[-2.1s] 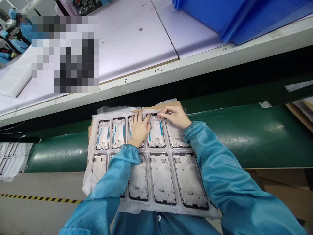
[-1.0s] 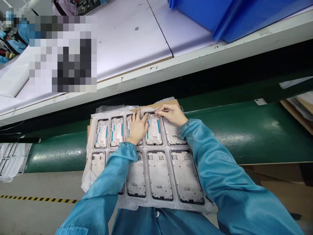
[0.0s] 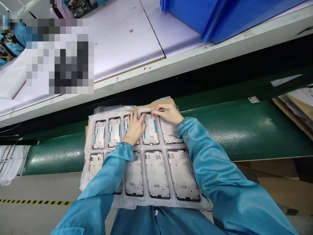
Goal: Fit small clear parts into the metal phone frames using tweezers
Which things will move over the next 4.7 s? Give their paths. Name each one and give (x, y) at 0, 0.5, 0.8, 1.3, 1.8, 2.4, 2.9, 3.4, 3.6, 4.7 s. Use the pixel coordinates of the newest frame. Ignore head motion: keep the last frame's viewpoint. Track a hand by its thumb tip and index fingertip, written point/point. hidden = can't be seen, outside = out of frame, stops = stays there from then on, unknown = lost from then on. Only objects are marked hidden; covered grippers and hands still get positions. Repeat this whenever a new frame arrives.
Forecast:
metal tweezers: (158, 111) (159, 111) (159, 112) (167, 105) (172, 125) (163, 126) (169, 122) (162, 118) (161, 116) (167, 114)
metal phone frame: (170, 131) (170, 131) (170, 131) (170, 131) (168, 124) (164, 124) (178, 115) (174, 108) (174, 107) (166, 129)
left hand: (142, 122)/(144, 114) (142, 123)/(144, 114) (143, 123)/(144, 114) (144, 122)/(144, 114) (144, 122)/(144, 114) (143, 123)/(142, 114) (141, 124)/(139, 115) (139, 123)/(139, 115) (138, 123)/(139, 114) (78, 103)/(84, 99)
right hand: (152, 113)/(154, 115) (151, 113)/(153, 114) (151, 113)/(154, 114) (159, 106)/(161, 109) (166, 132)/(173, 128) (164, 135)/(162, 125) (168, 130)/(166, 120) (169, 127)/(164, 123) (170, 126)/(162, 120) (168, 117)/(166, 114)

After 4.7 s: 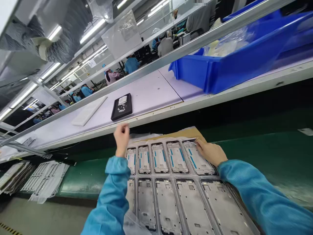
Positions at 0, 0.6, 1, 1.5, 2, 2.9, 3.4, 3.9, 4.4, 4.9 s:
metal tweezers: (196, 142) (194, 142) (195, 142) (198, 142) (210, 179) hidden hidden outside (211, 139) (206, 140)
small clear part: hidden hidden hidden hidden (147, 201) hidden hidden outside hidden hidden
left hand: (128, 127)/(131, 125) (120, 110)/(118, 111) (119, 108)/(117, 108) (113, 108)/(114, 109) (138, 194)/(139, 190) unknown

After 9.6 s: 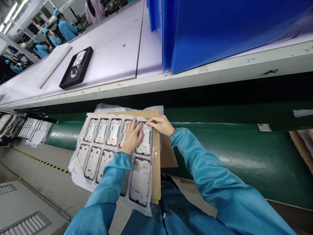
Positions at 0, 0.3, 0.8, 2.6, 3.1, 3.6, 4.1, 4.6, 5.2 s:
metal tweezers: (154, 122) (153, 122) (154, 124) hidden hidden (102, 188) (73, 188) (9, 182) (18, 190)
small clear part: hidden hidden hidden hidden hidden hidden (30, 135) (21, 167) (23, 172)
left hand: (140, 131)/(142, 123) (140, 130)/(142, 123) (141, 131)/(142, 122) (78, 72)/(80, 73) (81, 69)/(81, 68) unknown

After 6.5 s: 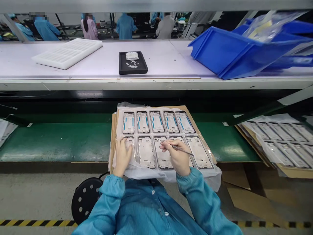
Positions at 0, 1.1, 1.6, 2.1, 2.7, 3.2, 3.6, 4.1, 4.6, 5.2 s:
metal tweezers: (176, 148) (164, 147) (137, 143) (134, 143) (136, 143) (136, 143) (135, 145) stops
metal phone frame: (128, 150) (129, 157) (128, 159) stops
left hand: (131, 145)/(130, 139) (121, 150)/(122, 142) (123, 150)/(123, 141) (122, 150)/(124, 142) stops
right hand: (163, 144)/(168, 149) (151, 144)/(153, 147) (128, 144)/(131, 146) (127, 143)/(130, 146) (128, 143)/(130, 146) (127, 143)/(129, 146) (128, 144)/(129, 147) (128, 146)/(129, 151) (129, 145)/(130, 148) (129, 145)/(129, 149)

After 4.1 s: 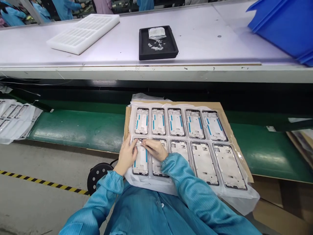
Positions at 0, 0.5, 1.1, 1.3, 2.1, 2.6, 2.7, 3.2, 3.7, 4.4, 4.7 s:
metal tweezers: (149, 146) (152, 144) (151, 146) (151, 143) (152, 142) (152, 144) (152, 143) (151, 141) (155, 144) (180, 151) (179, 157)
left hand: (134, 147)/(138, 139) (135, 147)/(138, 139) (134, 147)/(138, 139) (134, 147)/(138, 139) (135, 148)/(138, 139) (134, 148)/(138, 140) (134, 148)/(138, 140) (135, 146)/(136, 137) (137, 143)/(139, 143) (132, 147)/(135, 146) (143, 157)/(147, 150)
right hand: (142, 145)/(142, 149) (144, 144)/(144, 146) (143, 144)/(143, 147) (142, 142)/(143, 145) (142, 141)/(144, 143) (143, 143)/(144, 144) (143, 143)/(145, 144) (142, 141)/(145, 143) (143, 144)/(146, 146) (161, 149)/(167, 150) (166, 153)/(170, 154)

